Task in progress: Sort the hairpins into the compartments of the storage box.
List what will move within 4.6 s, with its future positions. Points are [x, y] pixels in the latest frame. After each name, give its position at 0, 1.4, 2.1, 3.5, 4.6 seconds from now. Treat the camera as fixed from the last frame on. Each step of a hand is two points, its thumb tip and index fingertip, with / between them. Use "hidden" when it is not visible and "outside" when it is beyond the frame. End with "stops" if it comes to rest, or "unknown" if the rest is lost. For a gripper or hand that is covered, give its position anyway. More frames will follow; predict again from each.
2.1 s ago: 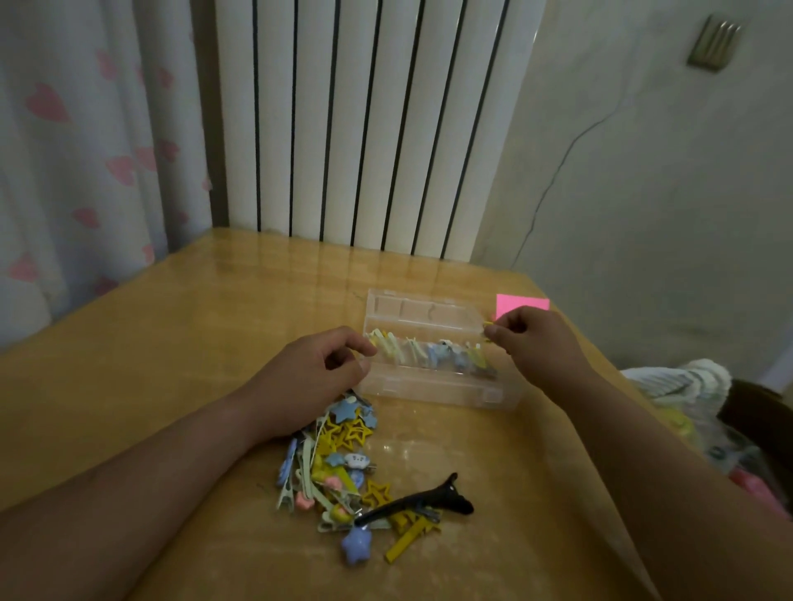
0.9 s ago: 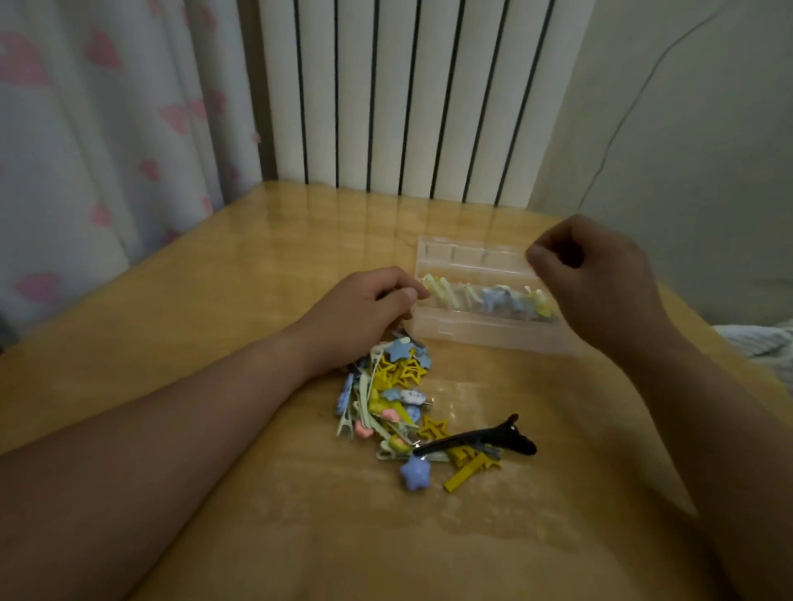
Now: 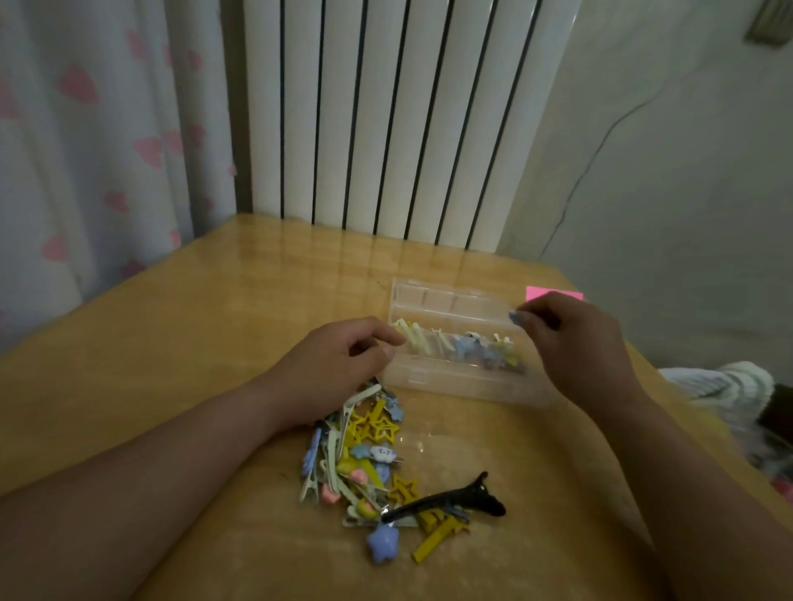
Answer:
small blue hair clip: [518, 318] [507, 344] stops
pale blue decorated hair clip: [394, 409] hidden [413, 350] [393, 372] [393, 372]
blue hair clip with white cartoon face: [379, 454] [379, 454] [379, 454] [379, 454] [419, 362]
left hand: [389, 345]/[406, 344] [379, 335]/[393, 334] [382, 337]/[394, 334] [384, 340]/[389, 331] [379, 340]/[386, 324]
right hand: [520, 312]/[519, 315] [391, 398]/[379, 375] [419, 364]/[421, 370] [426, 348]/[429, 361] [419, 380]/[428, 377]

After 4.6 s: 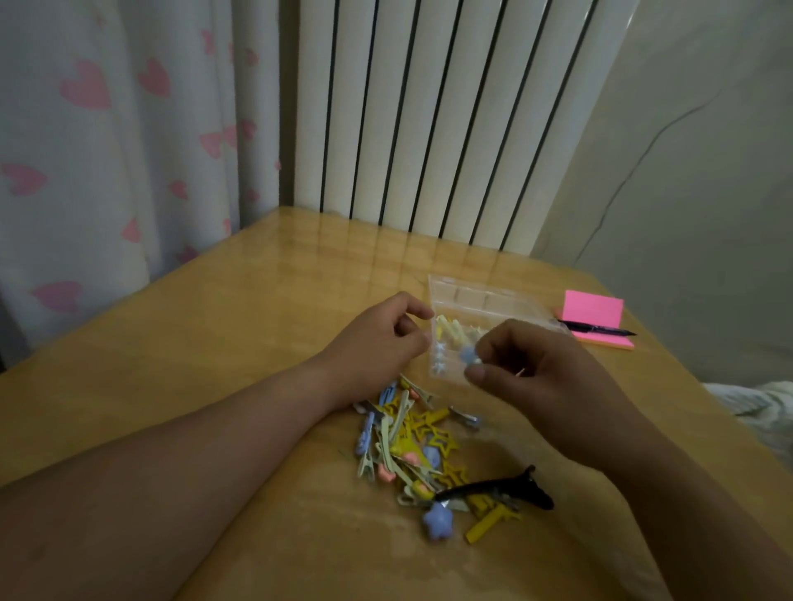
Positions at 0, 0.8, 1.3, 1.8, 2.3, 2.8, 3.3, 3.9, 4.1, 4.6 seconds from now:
blue hair clip with white cartoon face: [471, 356] [454, 358] [451, 365] stops
yellow star hair clip: [441, 440] [441, 440] [441, 440] [449, 441] [502, 334] [469, 353] [469, 356] stops
yellow star hair clip: [421, 423] [421, 423] [421, 423] [421, 423] [421, 423] [421, 423] [421, 423] [427, 427] [444, 410] [487, 354]
left hand: [426, 333]/[433, 318] [433, 339]/[439, 332] stops
right hand: [471, 373]/[480, 370] [447, 351]/[463, 357] [455, 318]/[463, 331] [441, 444]/[442, 426] [498, 337]/[502, 338] [482, 344]/[478, 350] [475, 351]/[471, 358] [442, 422]/[440, 412] [463, 411]/[464, 409] [493, 347]/[500, 353]

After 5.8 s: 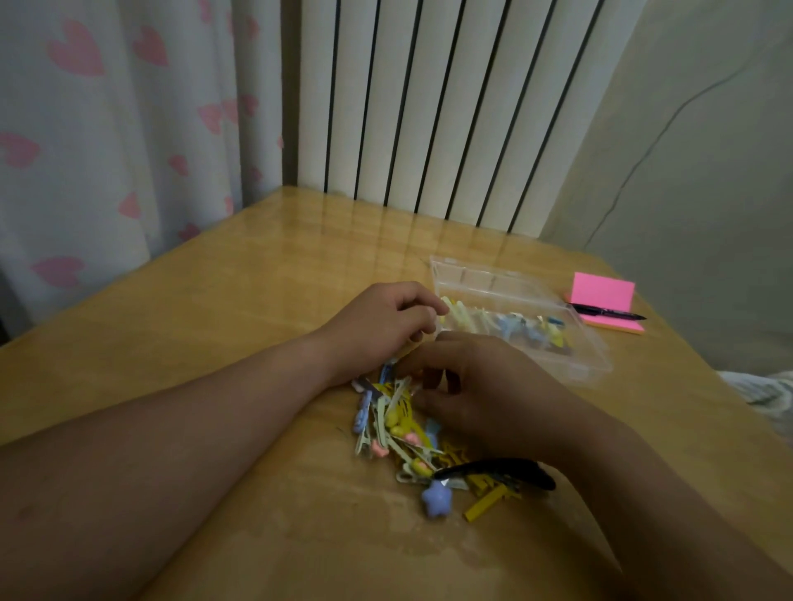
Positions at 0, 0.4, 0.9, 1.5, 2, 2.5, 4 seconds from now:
pale green clip with yellow ornament: [398, 406] [397, 373] [500, 312] [500, 349] hidden hidden hidden
yellow star hair clip: [391, 391] [391, 391] [391, 391] [391, 391] [391, 391] [390, 390] [478, 334]
right hand: [421, 391]/[392, 369] [424, 380]/[413, 372] [519, 317]/[523, 318] [513, 326]/[517, 358] [464, 339]/[454, 335] [399, 385]/[394, 379] [485, 318]/[492, 344]

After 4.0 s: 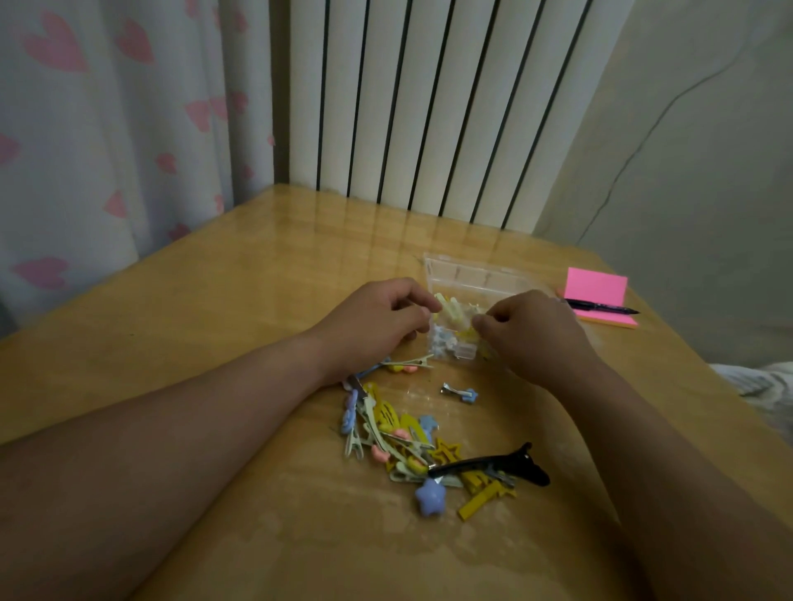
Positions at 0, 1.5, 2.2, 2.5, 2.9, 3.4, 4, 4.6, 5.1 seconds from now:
large black hair clip: [493, 463] [493, 463] [493, 463] [493, 463] [493, 463] [496, 467] [479, 432] [498, 431] [513, 426]
yellow star hair clip: [447, 452] [446, 459] [485, 324] [486, 338] [486, 338] [486, 338] [486, 338] [486, 338] hidden
yellow star hair clip: [482, 482] [482, 482] [482, 482] [482, 482] [482, 482] [482, 482] hidden hidden [485, 343]
yellow bar hair clip: [478, 501] [478, 501] [478, 501] [478, 501] [478, 501] [478, 501] [459, 477] [452, 437] [419, 408]
right hand: [478, 314]/[485, 341] [437, 457]/[461, 456] [489, 314]/[496, 315] [489, 317]/[485, 320] [506, 309]/[499, 313] [505, 466]/[489, 455] [471, 452]/[464, 453] [475, 424]/[469, 428] [489, 320]/[485, 339]

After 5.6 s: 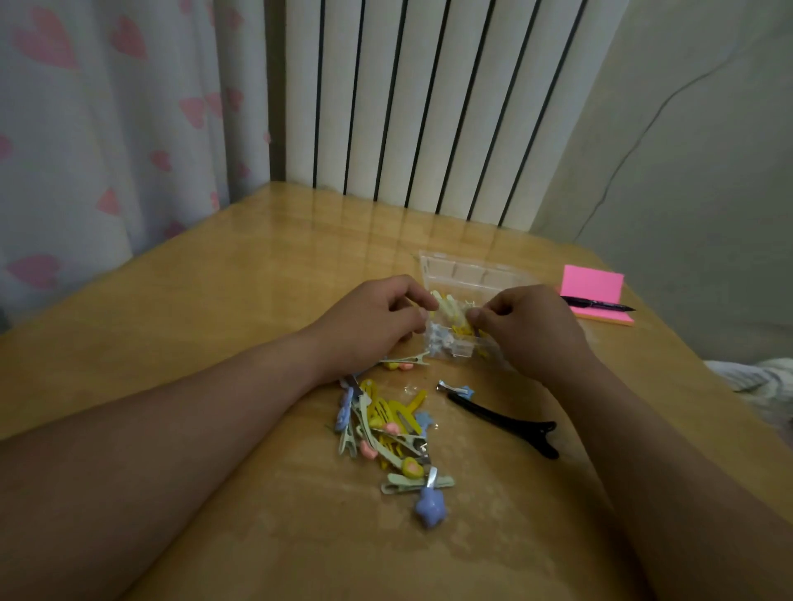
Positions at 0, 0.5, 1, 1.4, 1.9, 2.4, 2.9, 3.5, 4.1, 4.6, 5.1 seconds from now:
yellow oval hair clip: [403, 416] [403, 416] [403, 416] [395, 416] [430, 357] [570, 284] [551, 298] [539, 321] stops
pale green clip with yellow and pink beads: [404, 363] [404, 363] [404, 363] [404, 363] [404, 363] [404, 363] [404, 363] [404, 363] [404, 363] [400, 357] [517, 262]
left hand: [421, 315]/[435, 312] [419, 312]/[435, 308] [418, 317]/[433, 311] [418, 316]/[434, 310] [419, 316]/[434, 310] [418, 308]/[427, 301] [428, 306]/[436, 300] [428, 307]/[435, 301] [419, 300]/[428, 299] [417, 286]/[431, 297] [430, 301]/[446, 293]
right hand: [470, 309]/[479, 329] [507, 280]/[500, 292] [420, 397]/[414, 385] [398, 426]/[400, 411] [433, 354]/[437, 358] [573, 282]/[576, 286] [557, 296]/[552, 303] [563, 300]/[559, 307] [478, 323]/[473, 319] [415, 358]/[406, 344] [525, 273]/[519, 269]

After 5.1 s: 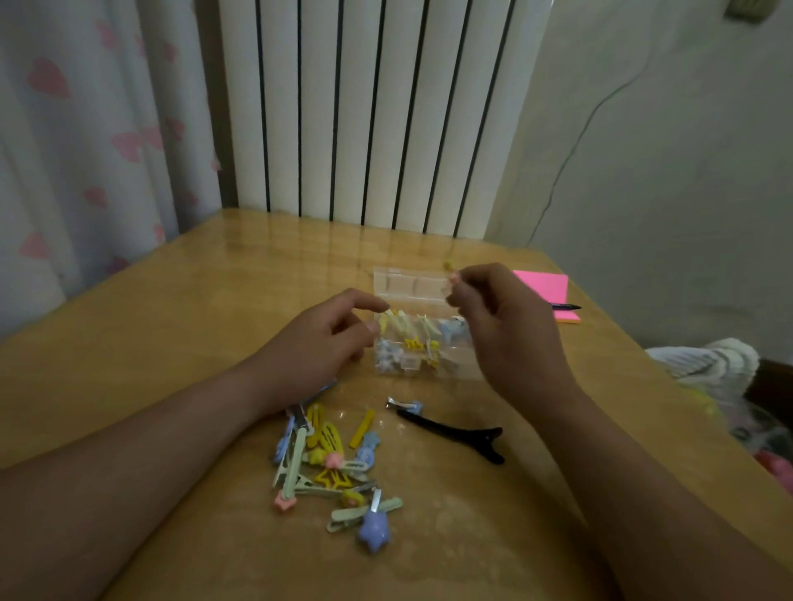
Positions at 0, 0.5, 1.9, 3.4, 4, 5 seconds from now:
pale green clip with yellow and pink beads: [452, 275] [472, 284] [456, 360] [451, 367] stops
pale green clip with pink and yellow ornaments: [335, 461] [335, 461] [335, 461] [446, 299] [463, 350] [464, 360]
left hand: [375, 319]/[390, 311] [376, 333]/[389, 339] [374, 332]/[391, 339] [383, 335]/[393, 341] [384, 347]/[383, 355] [378, 339]/[388, 348]
right hand: [460, 285]/[456, 282] [475, 291]/[475, 297] [458, 325]/[461, 345] [454, 304]/[453, 311] [465, 344]/[467, 353] [457, 317]/[468, 350]

